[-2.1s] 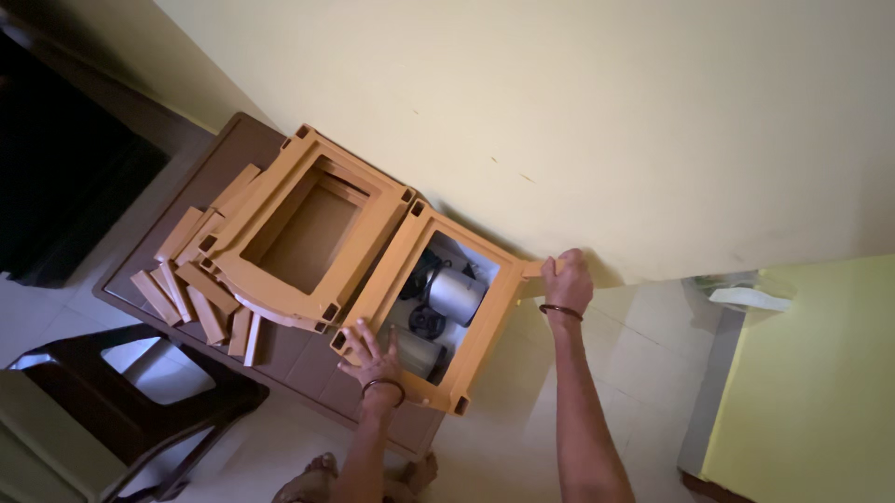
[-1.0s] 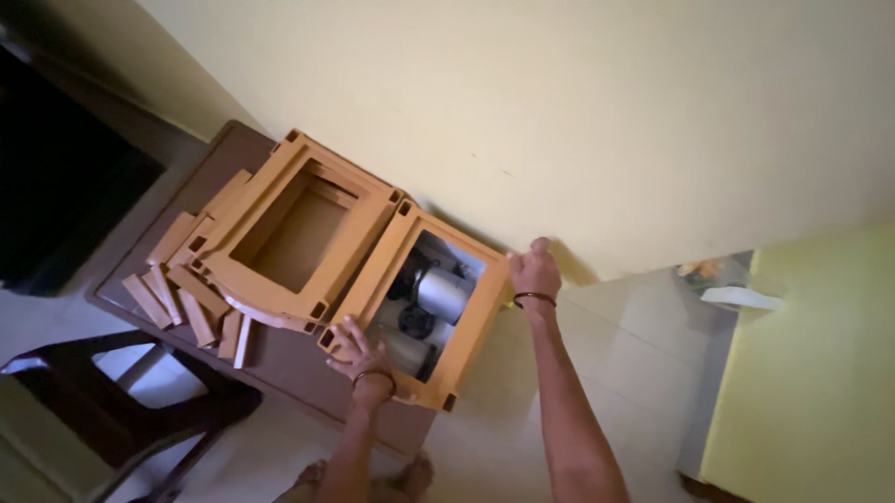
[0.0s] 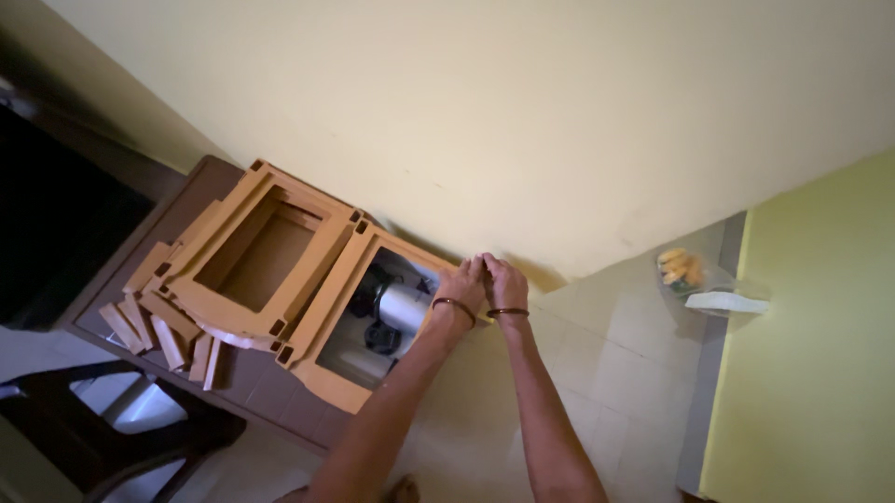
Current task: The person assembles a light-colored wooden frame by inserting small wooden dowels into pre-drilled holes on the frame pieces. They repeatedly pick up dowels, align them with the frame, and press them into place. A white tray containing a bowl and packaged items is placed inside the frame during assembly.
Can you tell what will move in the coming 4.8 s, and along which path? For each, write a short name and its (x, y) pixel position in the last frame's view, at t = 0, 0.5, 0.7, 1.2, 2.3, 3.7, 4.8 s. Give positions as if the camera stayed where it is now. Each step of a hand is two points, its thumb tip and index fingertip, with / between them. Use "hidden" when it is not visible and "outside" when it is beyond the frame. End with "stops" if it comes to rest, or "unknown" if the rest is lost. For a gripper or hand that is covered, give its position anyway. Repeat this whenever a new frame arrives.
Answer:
left hand: (473, 293)/(478, 269) (438, 323)/(444, 289) (410, 386)/(407, 350) (373, 432)/(370, 390) (293, 464)/(296, 417) (305, 484)/(302, 448) (192, 429)/(191, 411)
right hand: (483, 267)/(482, 257) (476, 317)/(509, 281) (445, 380)/(475, 343) (366, 446)/(392, 412) (288, 464)/(307, 432) (297, 480)/(308, 445) (201, 440)/(213, 420)

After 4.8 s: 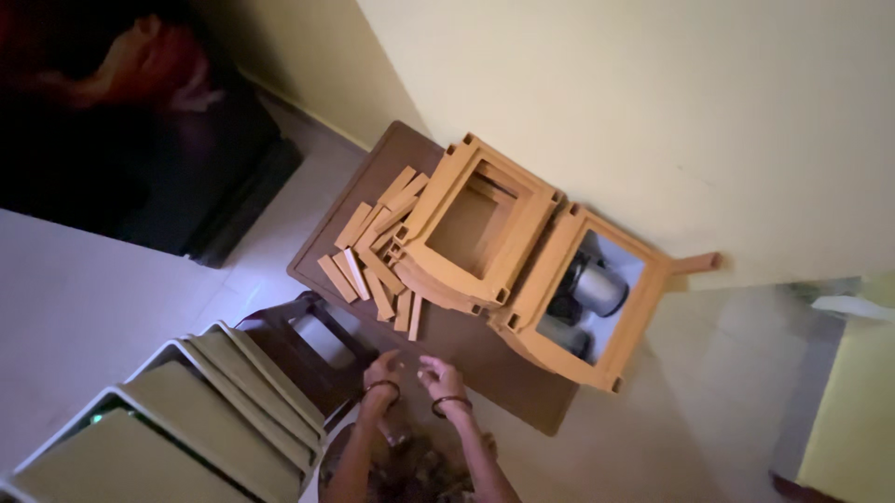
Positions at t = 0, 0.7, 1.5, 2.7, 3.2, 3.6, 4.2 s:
orange-tan hollow rectangular post: (415, 317) (415, 317) (450, 340) (564, 347) (575, 359) (581, 356) (551, 216)
left hand: (403, 361)/(396, 346) (407, 357)/(410, 351) (446, 357)/(446, 348) (544, 360)/(535, 348) (574, 364)/(564, 343) (588, 355)/(591, 336) (559, 226)/(556, 203)
right hand: (418, 371)/(421, 356) (410, 362)/(401, 351) (443, 381)/(446, 362) (564, 377)/(577, 355) (580, 376)/(604, 350) (581, 356)/(594, 335) (592, 334)/(618, 318)

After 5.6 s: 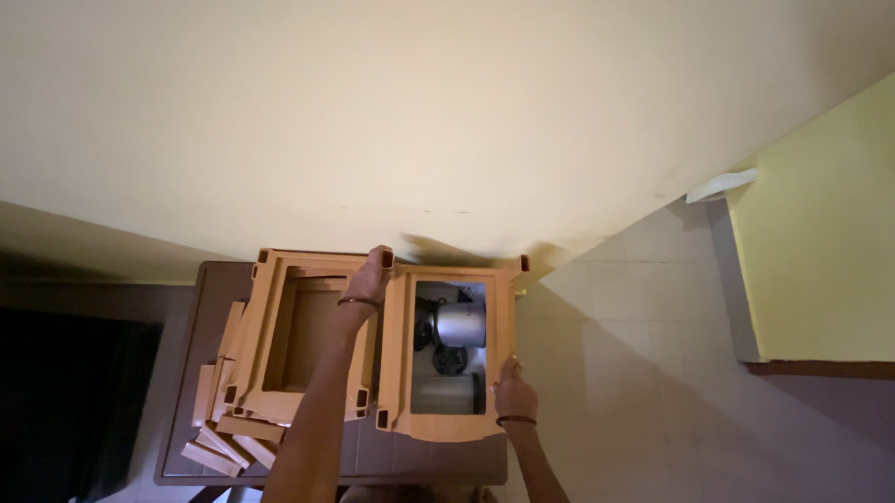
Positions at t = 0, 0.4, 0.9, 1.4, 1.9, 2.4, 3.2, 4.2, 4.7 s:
orange-tan hollow rectangular post: (387, 264) (388, 264) (384, 261) (385, 260) (388, 263) (388, 265) (393, 261) (402, 257) (406, 256)
left hand: (388, 260)/(386, 254) (400, 267)/(388, 258) (391, 256)/(375, 260) (384, 252)/(374, 258) (390, 258)/(380, 263) (394, 260)/(385, 256) (399, 267)/(387, 252) (410, 245)/(407, 249) (417, 249)/(416, 238)

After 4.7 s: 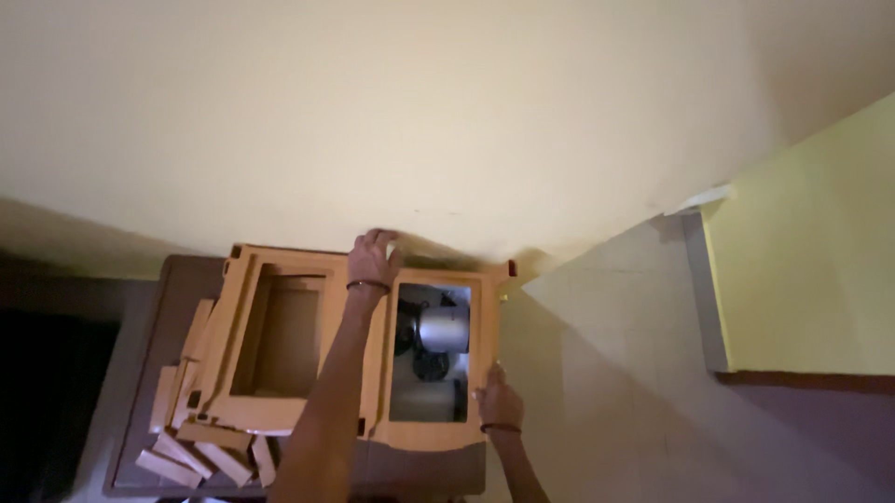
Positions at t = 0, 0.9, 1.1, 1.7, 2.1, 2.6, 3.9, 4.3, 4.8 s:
orange-tan hollow rectangular post: (383, 257) (352, 268) stops
orange-tan hollow rectangular post: (202, 435) (202, 435) (202, 435) (202, 435) (202, 435) (202, 435) outside (387, 502) (399, 485)
left hand: (395, 250)/(394, 239) (368, 428)/(347, 398) (379, 450)/(346, 418) (332, 494)/(296, 472) outside/(249, 497) (199, 440)/(180, 433) (309, 484)/(300, 486) (379, 481)/(368, 473) (413, 480)/(385, 449)
right hand: (474, 387)/(498, 361) (461, 410)/(476, 378) (433, 447)/(437, 415) (358, 499)/(353, 480) outside/(288, 498) outside/(280, 486) outside/(350, 498) (402, 492)/(405, 471) (420, 483)/(420, 465)

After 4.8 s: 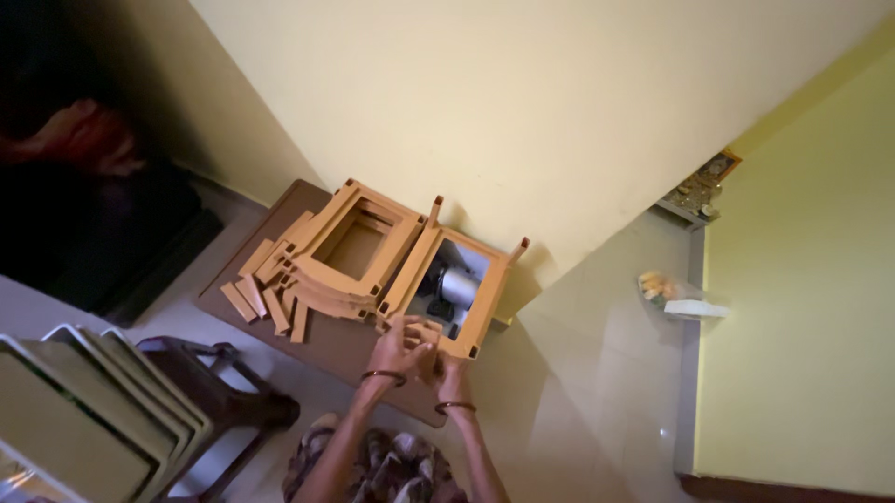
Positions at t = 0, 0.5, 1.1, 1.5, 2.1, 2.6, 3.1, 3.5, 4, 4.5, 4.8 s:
orange-tan hollow rectangular post: (421, 337) (420, 333) (412, 318) (389, 309) (386, 317) (388, 319) (384, 322) (390, 323) (381, 319) (390, 327) (389, 307)
left hand: (427, 347)/(414, 323) (428, 343)/(423, 321) (419, 326)/(424, 304) (385, 307)/(391, 293) (380, 317)/(387, 301) (375, 310)/(388, 294) (381, 325)/(383, 304) (393, 324)/(390, 310) (382, 329)/(383, 308) (391, 324)/(384, 312) (387, 303)/(387, 289)
right hand: (425, 366)/(430, 356) (425, 363)/(424, 344) (410, 344)/(417, 331) (386, 330)/(398, 322) (386, 336)/(394, 327) (387, 337)/(396, 324) (384, 337)/(393, 331) (388, 342)/(394, 334) (379, 329)/(388, 314) (396, 340)/(397, 325) (389, 325)/(393, 311)

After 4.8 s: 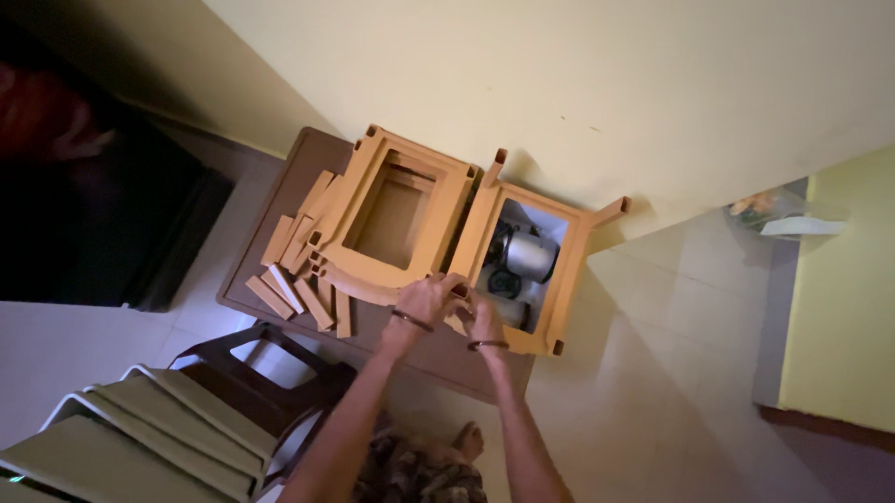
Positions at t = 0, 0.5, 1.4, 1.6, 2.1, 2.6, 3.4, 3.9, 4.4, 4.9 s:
orange-tan hollow rectangular post: (457, 292) (453, 291) (452, 301) (450, 303) (469, 278) (464, 285) (446, 285) (437, 296) stops
left hand: (462, 300)/(459, 282) (459, 291)/(444, 284) (461, 312)/(458, 287) (457, 314)/(453, 292) (497, 280)/(483, 271) (488, 279)/(475, 279) (450, 277)/(444, 260) (353, 347)/(333, 339) (344, 327)/(315, 336) (337, 334)/(316, 344)
right hand: (458, 309)/(460, 291) (454, 310)/(459, 290) (459, 314)/(458, 294) (468, 321)/(472, 302) (521, 343)/(523, 326) (502, 297)/(510, 282) (487, 329)/(494, 310) (403, 355)/(402, 339) (374, 362)/(375, 347) (386, 365)/(389, 351)

